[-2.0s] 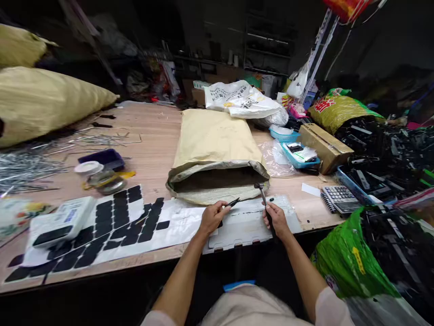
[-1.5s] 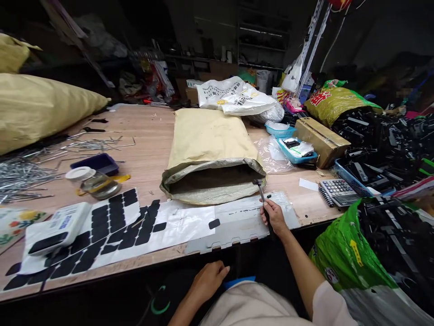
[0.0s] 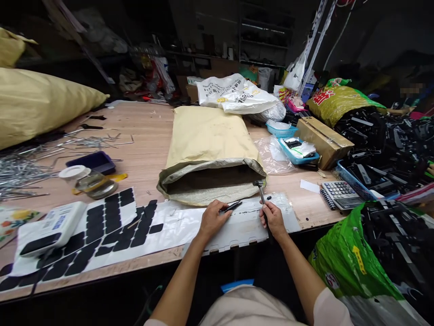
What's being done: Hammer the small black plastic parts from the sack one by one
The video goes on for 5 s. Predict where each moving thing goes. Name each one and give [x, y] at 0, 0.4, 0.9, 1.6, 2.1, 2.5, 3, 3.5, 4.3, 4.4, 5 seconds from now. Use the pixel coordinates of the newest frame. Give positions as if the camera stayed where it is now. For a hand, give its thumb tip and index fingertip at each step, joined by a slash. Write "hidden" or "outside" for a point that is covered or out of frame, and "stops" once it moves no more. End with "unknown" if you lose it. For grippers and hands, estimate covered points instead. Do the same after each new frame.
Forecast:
small hammer: [263, 201] [251, 206] [247, 212] [269, 203] [266, 203] [266, 203] [265, 201] [266, 201] [256, 207] [246, 212] [244, 212]
left hand: [230, 210]/[229, 208] [230, 210]/[229, 208] [230, 211]/[228, 210] [225, 216]/[225, 221] unknown
right hand: [262, 205]/[259, 202] [253, 214]/[249, 208] [253, 221]/[247, 209] [268, 208]/[265, 204] [265, 210]/[263, 205] [265, 211]/[262, 205] [264, 209]/[261, 207] [264, 208]/[262, 206] [257, 217]/[254, 210] [251, 223]/[247, 214] [251, 222]/[246, 212]

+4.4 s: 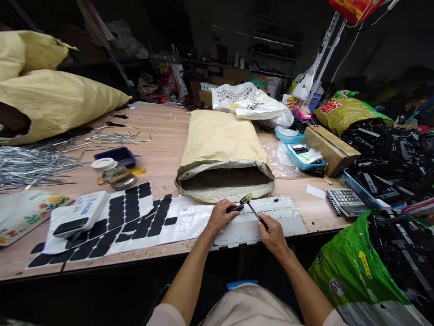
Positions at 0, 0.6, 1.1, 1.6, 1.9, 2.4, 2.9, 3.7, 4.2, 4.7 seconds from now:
small hammer: [255, 211] [253, 211] [266, 202] [273, 201] [273, 202] [272, 201] [273, 200] [267, 204] [254, 214] [260, 209]
small black plastic part: [235, 208] [236, 209] [236, 209] [234, 272] hidden hidden hidden hidden hidden hidden
left hand: [238, 211]/[237, 208] [238, 211]/[237, 209] [238, 209]/[236, 209] [238, 276]/[236, 275] [230, 267]/[230, 265] [255, 182]/[252, 183] unknown
right hand: [260, 222]/[256, 213] [259, 221]/[255, 211] [268, 209]/[265, 206] [273, 206]/[270, 206] [273, 206]/[270, 205] [272, 206]/[269, 205] [273, 204]/[270, 205] [268, 212]/[265, 209] [260, 222]/[256, 213] [265, 216]/[261, 210]

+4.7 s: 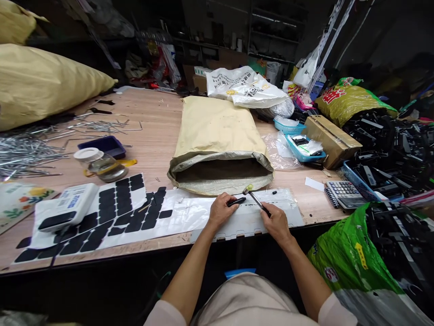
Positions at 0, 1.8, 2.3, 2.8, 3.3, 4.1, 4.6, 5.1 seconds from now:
small hammer: [258, 202] [271, 189] [271, 188] [271, 189] [271, 189] [249, 200] [255, 197] [269, 191]
small black plastic part: hidden hidden hidden hidden [236, 191] [233, 193] [235, 192] [233, 200]
right hand: [262, 209]/[258, 203] [271, 192]/[269, 195] [271, 192]/[269, 196] [271, 192]/[269, 195] [271, 193]/[268, 197] [255, 209]/[251, 199] [260, 205]/[256, 197] [267, 197]/[266, 195]

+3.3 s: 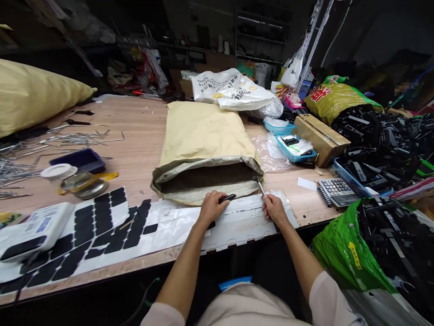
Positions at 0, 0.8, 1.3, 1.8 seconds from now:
small hammer: [263, 193] [241, 206] [247, 202] [261, 195]
small black plastic part: [227, 197] [224, 199] [226, 199] [223, 208]
left hand: [227, 200]/[228, 196] [229, 202]/[230, 200] [229, 202]/[230, 198] [224, 212]/[226, 208]
right hand: [263, 197]/[261, 201] [248, 215]/[243, 205] [252, 211]/[248, 203] [259, 201]/[258, 200]

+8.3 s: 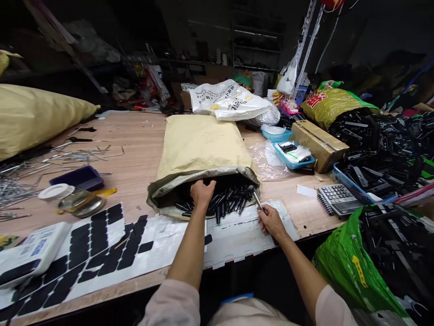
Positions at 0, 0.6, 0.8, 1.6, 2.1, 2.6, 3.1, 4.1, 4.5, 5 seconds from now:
small hammer: [259, 203] [259, 204] [258, 205] [235, 243] [237, 240] [263, 219] [262, 222] stops
small black plastic part: hidden [216, 222] [220, 234] [221, 236] [222, 236] [222, 235] [227, 283] hidden hidden hidden
small black plastic part: hidden hidden hidden hidden hidden [207, 214] [207, 214] [207, 214] [198, 219] [229, 232]
right hand: [257, 211]/[256, 211] [258, 209]/[258, 213] [257, 211]/[259, 216] [243, 258]/[234, 239] [246, 255]/[239, 237] [259, 228]/[259, 229] [259, 231]/[257, 232] stops

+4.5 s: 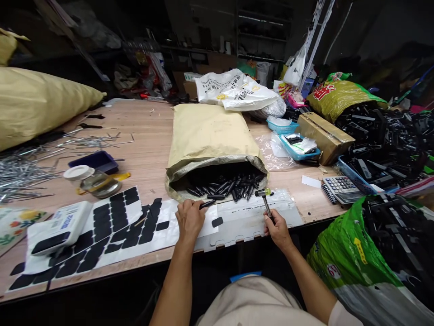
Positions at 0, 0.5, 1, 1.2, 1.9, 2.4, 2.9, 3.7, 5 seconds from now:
small hammer: [267, 206] [266, 207] [252, 224] [244, 226] [266, 207] [274, 203] [275, 203] [275, 202] [257, 224]
small black plastic part: [207, 204] [237, 216] [235, 217] [236, 217] [239, 217] [243, 261] hidden hidden hidden
left hand: [204, 206]/[203, 202] [238, 219]/[237, 213] [236, 221]/[237, 215] [236, 221]/[237, 216] [236, 221]/[237, 216] [233, 262]/[238, 255] unknown
right hand: [265, 216]/[264, 217] [265, 216]/[262, 215] [255, 233]/[248, 217] [252, 238]/[243, 221] [266, 216]/[265, 207] [270, 210]/[269, 205] [270, 209]/[269, 205] [270, 210]/[269, 205] [263, 235]/[255, 219]

